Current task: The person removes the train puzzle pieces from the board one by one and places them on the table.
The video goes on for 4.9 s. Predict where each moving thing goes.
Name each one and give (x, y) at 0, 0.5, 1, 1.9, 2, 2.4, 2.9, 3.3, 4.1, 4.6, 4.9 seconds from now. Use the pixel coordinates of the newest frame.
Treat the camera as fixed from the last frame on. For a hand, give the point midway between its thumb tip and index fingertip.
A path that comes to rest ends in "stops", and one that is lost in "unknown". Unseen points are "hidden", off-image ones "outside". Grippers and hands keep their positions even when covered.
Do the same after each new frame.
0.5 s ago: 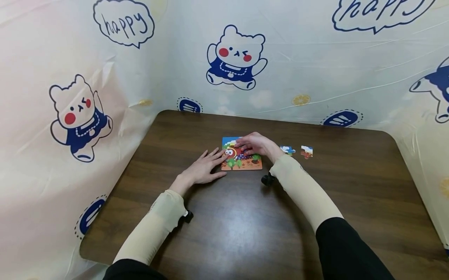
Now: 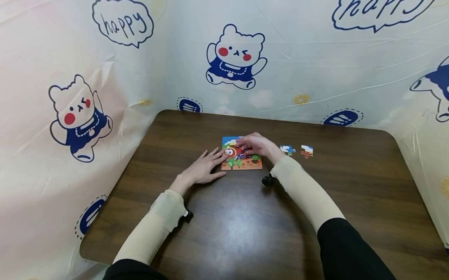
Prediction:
blue sky and green corner puzzle piece: (229, 142) (229, 142) (230, 144) (230, 144) (230, 144) (232, 145) (248, 143) (264, 145) (268, 146) stops
right hand: (231, 140) (229, 142) (227, 144) (227, 145) (227, 145) (229, 142) (246, 139) (263, 139) (265, 143) (260, 142) (252, 148)

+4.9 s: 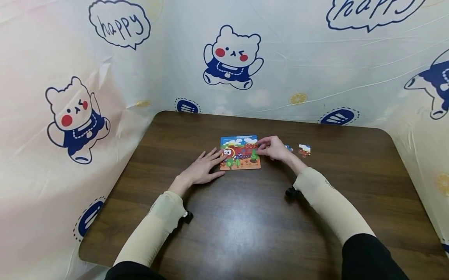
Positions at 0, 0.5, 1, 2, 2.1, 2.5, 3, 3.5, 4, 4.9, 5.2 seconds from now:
left hand: (220, 165) (220, 164) (220, 163) (233, 159) stops

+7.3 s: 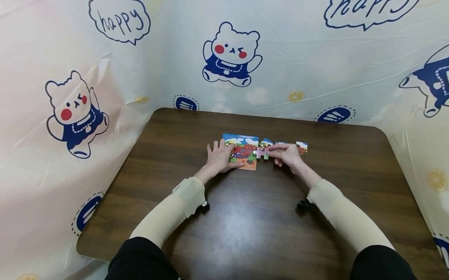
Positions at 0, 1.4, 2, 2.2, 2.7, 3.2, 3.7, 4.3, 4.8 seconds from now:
red puzzle piece with green cactus patch: (262, 153) (301, 162) stops
left hand: (233, 155) (228, 152) (220, 153) stops
right hand: (261, 150) (301, 160) (301, 160) (301, 160) (281, 147) (247, 139) (233, 144) (230, 149) (229, 151)

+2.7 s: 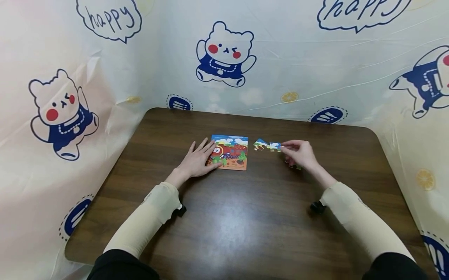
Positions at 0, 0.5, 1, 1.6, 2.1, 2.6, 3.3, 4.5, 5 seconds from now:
red puzzle piece with purple train wheels: (229, 152) (229, 152) (229, 152) (229, 153) (228, 151) (228, 151) (228, 151) (233, 151) (245, 154)
right hand: (275, 148) (241, 139) (227, 145) (224, 150) (224, 152) (224, 151) (224, 150) (228, 144) (242, 148)

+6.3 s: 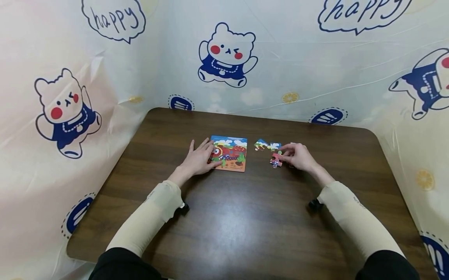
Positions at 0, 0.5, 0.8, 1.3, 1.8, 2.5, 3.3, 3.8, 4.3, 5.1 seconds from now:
puzzle piece with the train's face: (217, 151) (217, 151) (217, 151) (217, 151) (217, 151) (217, 151) (217, 151) (216, 151) (218, 150) (228, 151)
right hand: (273, 155) (273, 154) (273, 154) (273, 154) (270, 152) (235, 145) (215, 149) (216, 152) (217, 151) (227, 150)

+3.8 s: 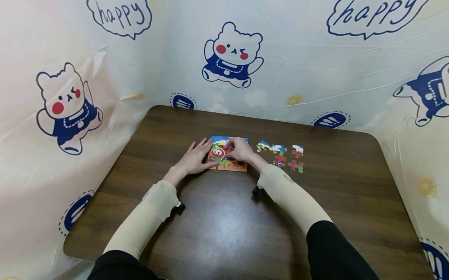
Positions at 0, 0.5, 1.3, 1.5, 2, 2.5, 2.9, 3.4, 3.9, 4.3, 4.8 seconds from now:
puzzle piece with the train's face: (218, 152) (220, 151) (231, 152) (238, 152) (254, 157) (258, 159) (257, 159) (257, 159) (256, 160) hidden hidden
right hand: (218, 152) (219, 152) (229, 150) (237, 150) (253, 156) (257, 157) (255, 158) (255, 157) (240, 161) (234, 160) (231, 161)

